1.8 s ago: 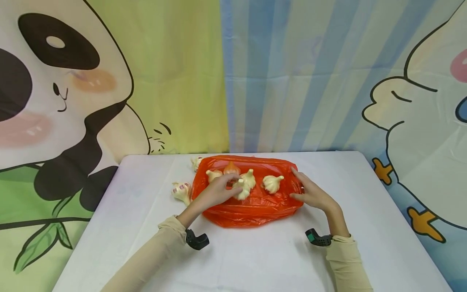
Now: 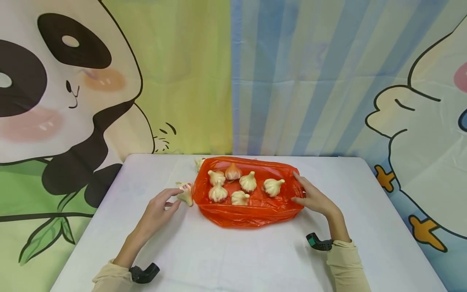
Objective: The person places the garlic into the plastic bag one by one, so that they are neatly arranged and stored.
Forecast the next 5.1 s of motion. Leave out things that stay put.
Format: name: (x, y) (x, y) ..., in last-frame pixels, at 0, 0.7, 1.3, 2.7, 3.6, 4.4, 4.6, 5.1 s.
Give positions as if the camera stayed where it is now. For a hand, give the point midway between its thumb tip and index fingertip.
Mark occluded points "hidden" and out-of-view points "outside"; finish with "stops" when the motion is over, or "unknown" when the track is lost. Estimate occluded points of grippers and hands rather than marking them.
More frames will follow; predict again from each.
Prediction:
purple-streaked garlic bulb: (185, 193) (181, 182) (179, 180) (271, 195) (263, 199) (258, 199) stops
left hand: (179, 199) (182, 188) (177, 179) (272, 194) (265, 197) (258, 191) (225, 167) (197, 156)

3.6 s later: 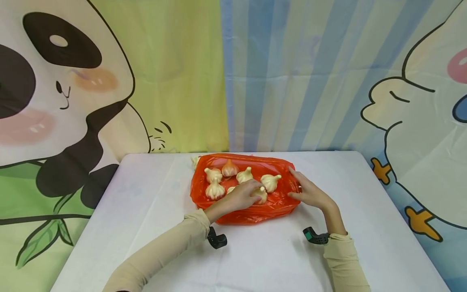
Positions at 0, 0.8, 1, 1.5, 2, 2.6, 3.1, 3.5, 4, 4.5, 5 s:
white garlic bulb: (196, 161) (196, 161) (196, 161) (196, 161) (196, 160) (187, 160) (187, 163) (231, 175) (274, 185) (278, 193) (275, 193)
left hand: (262, 193) (254, 188) (221, 165) (194, 154) (200, 161) (189, 159) (188, 158) (234, 170) (277, 180) (283, 191) (279, 188)

